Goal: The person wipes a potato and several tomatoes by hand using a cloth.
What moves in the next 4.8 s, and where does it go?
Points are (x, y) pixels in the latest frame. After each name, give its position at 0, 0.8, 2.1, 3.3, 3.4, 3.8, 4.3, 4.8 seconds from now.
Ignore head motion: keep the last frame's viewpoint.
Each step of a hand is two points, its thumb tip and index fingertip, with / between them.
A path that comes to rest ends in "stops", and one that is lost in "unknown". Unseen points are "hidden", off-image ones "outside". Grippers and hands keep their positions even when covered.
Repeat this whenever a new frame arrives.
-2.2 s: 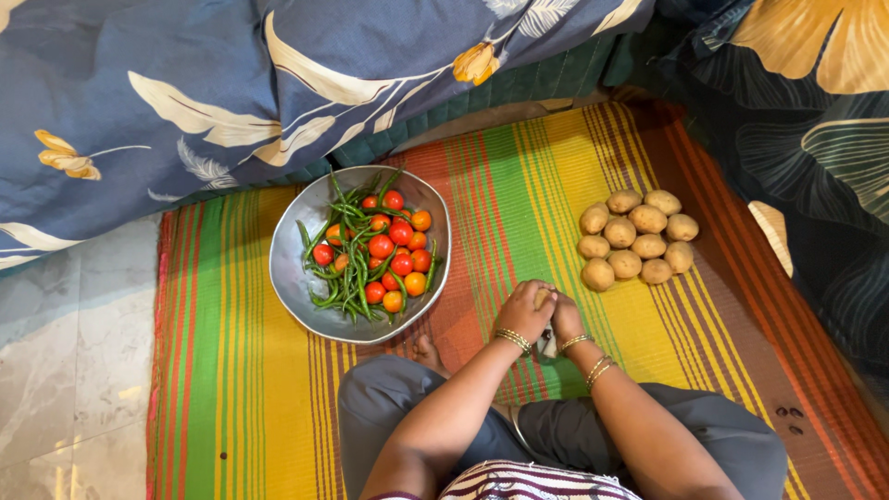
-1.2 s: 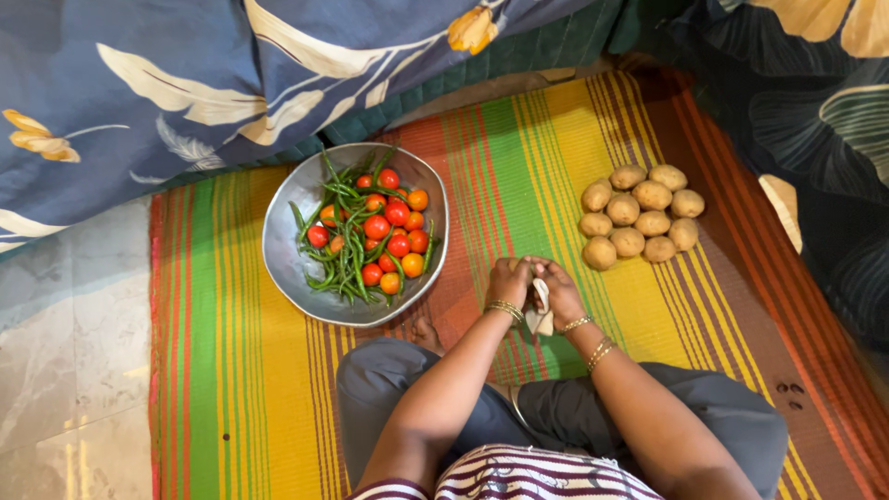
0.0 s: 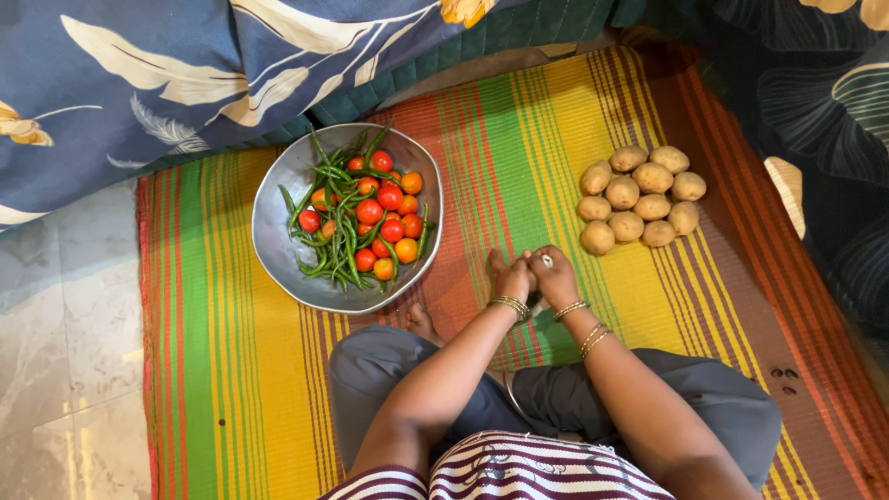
small white patterned cloth: (535, 301) (541, 315) (543, 310) (549, 305) (548, 304) (551, 301) stops
left hand: (524, 253)/(495, 246) (526, 242)/(505, 229) (531, 241)/(524, 237) (570, 264)/(545, 234) (568, 261)/(544, 238) (550, 251)/(544, 247) (554, 258)/(545, 246) (540, 245)/(532, 251)
right hand: (532, 257)/(533, 257) (532, 256)/(527, 244) (543, 248)/(529, 249) (569, 243)/(547, 251) (563, 243)/(547, 251) (558, 241)/(553, 246) stops

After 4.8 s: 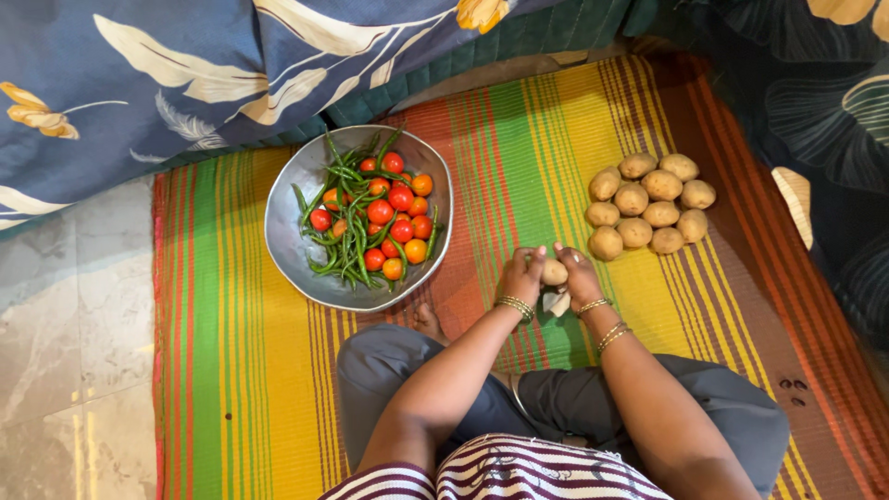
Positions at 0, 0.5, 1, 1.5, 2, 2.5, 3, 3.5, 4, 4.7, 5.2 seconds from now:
light brown potato: (553, 272) (541, 274) (543, 269) (535, 276) (535, 281) (537, 287) (539, 268) (555, 275) (544, 274) (533, 263) (544, 273)
left hand: (543, 250)/(534, 255) (535, 253)/(536, 267) (561, 259)/(538, 264) (534, 252)/(539, 258) (526, 251)/(528, 260) (534, 251)/(528, 250) (555, 261)/(531, 243) (549, 256)/(533, 260) (541, 257)/(530, 254) (548, 255)/(522, 249) (528, 252)/(530, 259)
right hand: (558, 245)/(556, 256) (543, 254)/(542, 254) (570, 243)/(569, 259) (543, 257)/(547, 276) (535, 259)/(531, 254) (534, 265)/(529, 257) (552, 257)/(545, 260) (561, 249)/(560, 258) (549, 252)/(544, 255) (553, 256)/(550, 262) (545, 253)/(534, 258)

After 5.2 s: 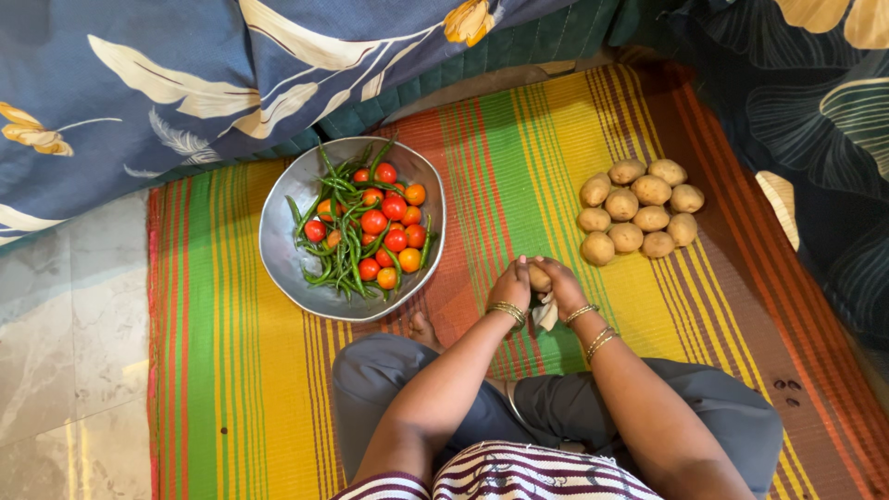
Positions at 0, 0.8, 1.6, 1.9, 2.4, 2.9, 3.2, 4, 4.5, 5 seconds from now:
light brown potato: (539, 278) (527, 280) hidden hidden hidden (521, 373) (537, 345) (538, 337) (558, 310) (535, 303)
small white patterned cloth: (545, 312) (541, 316) (554, 325) (559, 328) (557, 367) (560, 388) (563, 402) (553, 388) (560, 372) (565, 363)
left hand: (522, 257)/(525, 264) (517, 253)/(507, 251) (580, 305)/(560, 260) (579, 308)/(560, 265) (550, 325)/(547, 306) (511, 288)/(487, 270) (514, 282)/(500, 264) (531, 301)/(506, 272) (539, 291)/(539, 285) (533, 280)/(538, 287)
right hand: (539, 258)/(529, 262) (531, 262)/(531, 276) (576, 250)/(550, 258) (566, 262)/(546, 260) (548, 303)/(532, 321) (507, 391)/(518, 357) (519, 363)/(535, 330) (524, 343)/(535, 324) (544, 316)/(552, 301) (540, 331)/(549, 307)

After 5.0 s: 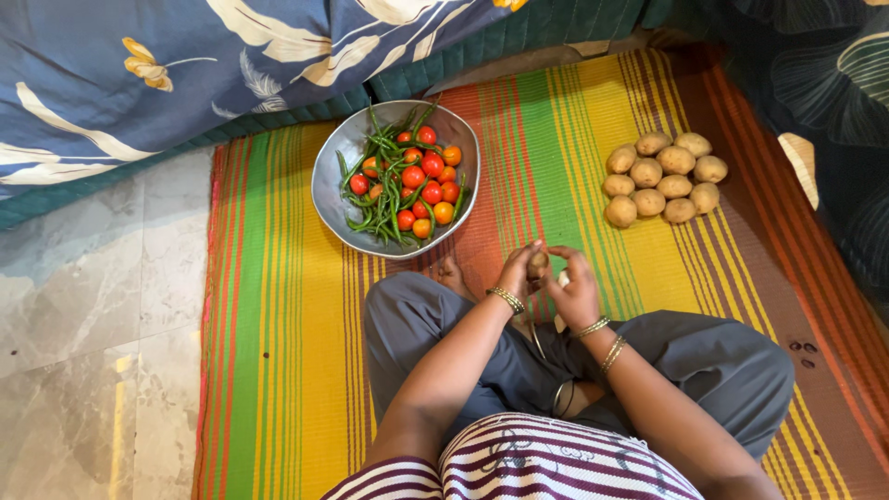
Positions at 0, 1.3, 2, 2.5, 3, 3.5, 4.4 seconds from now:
light brown potato: (538, 262) (587, 182) (596, 202) (592, 205) (562, 212) (556, 238) (547, 277)
small white patterned cloth: (561, 303) (562, 311) (567, 327) (549, 350) (547, 356) (544, 273) (551, 309)
left hand: (537, 240)/(541, 249) (607, 189)/(591, 164) (622, 206)/(602, 183) (595, 182)/(598, 179) (585, 212)/(566, 192) (530, 253)/(531, 260) (543, 255)/(544, 264)
right hand: (539, 273)/(549, 249) (588, 243)/(557, 262) (603, 264)/(535, 257) (556, 301)/(527, 313) (535, 291)/(513, 301) (532, 270)/(538, 253) (557, 254)/(551, 266)

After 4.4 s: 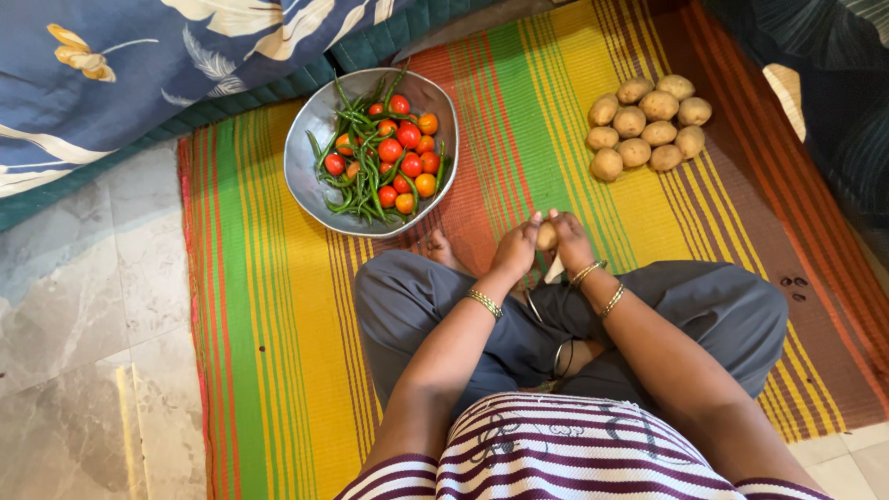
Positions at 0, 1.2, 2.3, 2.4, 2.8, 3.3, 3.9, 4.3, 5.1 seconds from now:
light brown potato: (546, 236) (532, 238) (529, 226) (532, 227) (537, 222) (535, 236) (531, 224) (535, 225) (545, 226)
left hand: (540, 215)/(541, 223) (525, 211)/(523, 227) (543, 214)/(525, 220) (538, 214)/(526, 219) (524, 212)/(526, 216) (530, 213)/(528, 219) (549, 222)/(526, 212) (567, 231)/(553, 198) (569, 241)/(545, 197)
right hand: (554, 212)/(549, 225) (536, 223)/(527, 230) (550, 220)/(542, 233) (550, 217)/(544, 233) (533, 222)/(531, 223) (544, 220)/(535, 226) (552, 221)/(542, 230) (561, 207)/(534, 211) (564, 213)/(544, 229)

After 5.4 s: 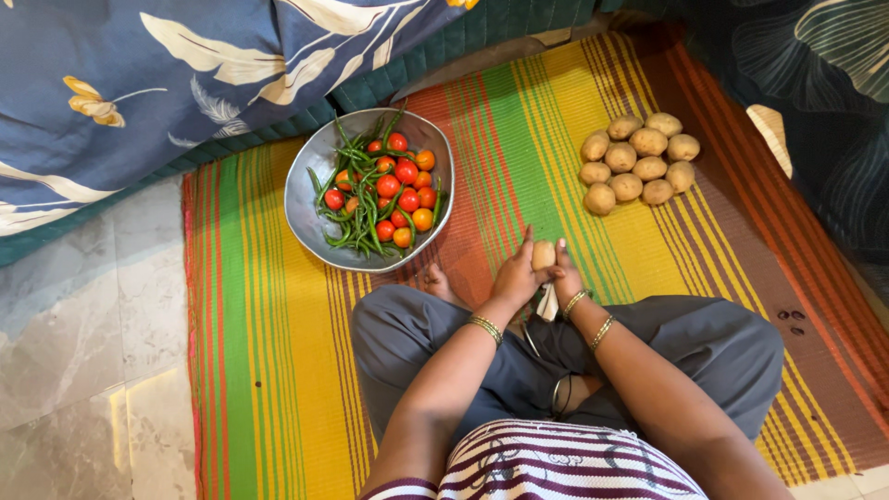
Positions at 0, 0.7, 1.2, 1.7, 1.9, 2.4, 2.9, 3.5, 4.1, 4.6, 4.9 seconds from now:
left hand: (565, 274)/(527, 224) (547, 258)/(537, 241) (564, 268)/(541, 242) (557, 258)/(535, 233) (557, 259)/(536, 234) (529, 236)/(518, 232) (550, 263)/(549, 243) (543, 242)/(525, 240) (550, 256)/(550, 234) (552, 261)/(536, 232) (548, 271)/(535, 246)
right hand: (565, 240)/(539, 253) (561, 237)/(546, 249) (560, 235)/(543, 253) (561, 237)/(540, 252) (556, 235)/(540, 250) (558, 240)/(548, 250) (564, 239)/(538, 247) (559, 243)/(550, 254) (581, 238)/(557, 245) (565, 236)/(547, 244) (545, 241)/(537, 253)

